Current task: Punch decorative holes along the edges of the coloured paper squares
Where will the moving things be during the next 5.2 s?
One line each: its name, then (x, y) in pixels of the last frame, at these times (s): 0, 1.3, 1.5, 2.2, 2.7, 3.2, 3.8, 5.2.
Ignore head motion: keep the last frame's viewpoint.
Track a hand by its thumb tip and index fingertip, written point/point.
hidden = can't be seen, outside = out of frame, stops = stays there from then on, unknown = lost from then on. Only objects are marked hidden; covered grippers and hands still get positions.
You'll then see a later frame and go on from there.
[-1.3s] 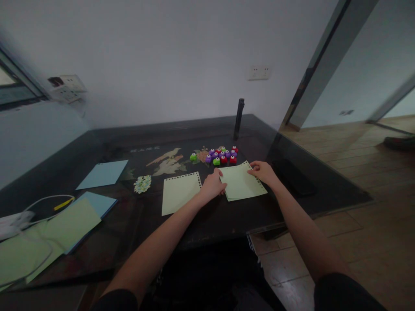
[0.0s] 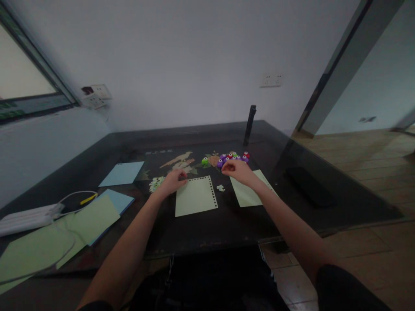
light green paper square with punched edges: (196, 195) (197, 175) (198, 171) (178, 154) (180, 154) (184, 156) (186, 156) (203, 164)
small green craft punch: (205, 162) (205, 162) (205, 162) (205, 162) (205, 162) hidden hidden (225, 177)
left hand: (187, 180)/(186, 178) (184, 171)/(186, 173) (190, 179)/(189, 182) (179, 165)/(178, 172) (180, 165)/(179, 172) (182, 167)/(181, 174) (184, 168)/(183, 174) (200, 180)/(201, 180)
right hand: (224, 173)/(223, 172) (207, 173)/(207, 173) (209, 170)/(209, 169) (211, 167)/(211, 169) (204, 164)/(207, 159) (198, 167)/(205, 163) unknown

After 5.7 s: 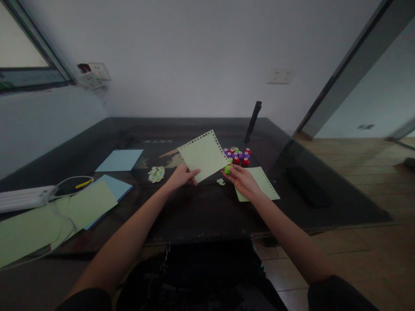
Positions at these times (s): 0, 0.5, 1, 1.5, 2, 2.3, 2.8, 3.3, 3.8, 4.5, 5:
left hand: (201, 172)/(201, 173) (201, 172)/(199, 177) (201, 172)/(195, 180) (201, 172)/(196, 178) (202, 173)/(198, 178) (202, 174)/(197, 180) stops

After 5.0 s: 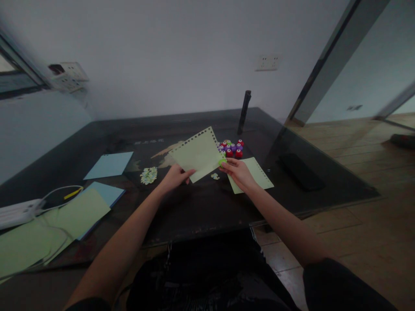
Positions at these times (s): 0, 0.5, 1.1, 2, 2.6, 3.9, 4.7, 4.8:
small green craft punch: (222, 161) (223, 161) (223, 162) (223, 162) (225, 161) (220, 169) stops
left hand: (195, 171)/(189, 179) (195, 172)/(189, 180) (195, 172)/(189, 180) (196, 172)/(190, 180) (196, 172)/(194, 176) (190, 165)/(188, 167) stops
right hand: (221, 164)/(222, 161) (221, 164)/(222, 161) (221, 164)/(222, 161) (222, 164)/(223, 160) (224, 162)/(224, 159) (221, 161)/(215, 169) stops

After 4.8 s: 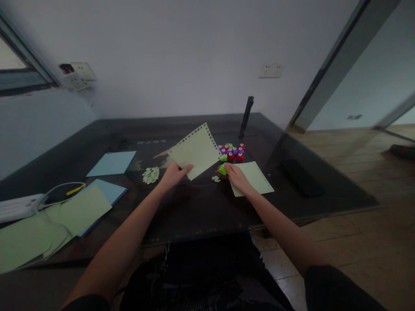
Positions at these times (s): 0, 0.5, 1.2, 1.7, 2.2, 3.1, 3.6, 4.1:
light green paper square with punched edges: (196, 151) (203, 159) (247, 177) (249, 178) (247, 179) stops
small green craft punch: (223, 170) (232, 161) (249, 152) stops
left hand: (191, 167)/(190, 169) (194, 167)/(195, 166) (240, 181)/(235, 175) (243, 182)/(237, 172) (245, 200)/(247, 185) (242, 196)/(245, 186) stops
right hand: (223, 163)/(220, 170) (235, 156)/(231, 157) (247, 153)/(247, 152) (250, 152)/(252, 151) (251, 164)/(249, 162) (247, 163)/(247, 164) (248, 162)/(247, 162) (229, 164)/(227, 165)

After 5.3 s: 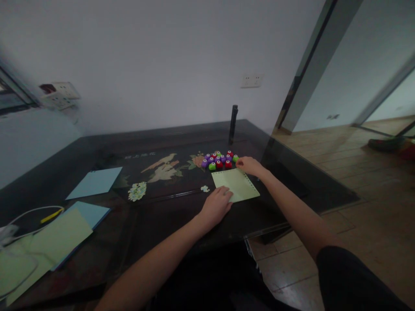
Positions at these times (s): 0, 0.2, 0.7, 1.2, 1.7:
left hand: (230, 203)/(233, 197) (230, 203)/(233, 197) (230, 203)/(233, 198) (227, 199)/(229, 193) (199, 234)/(193, 239)
right hand: (238, 165)/(237, 166) (237, 167)/(235, 168) (236, 167)/(236, 168) (235, 161)/(237, 163) (206, 236)/(213, 233)

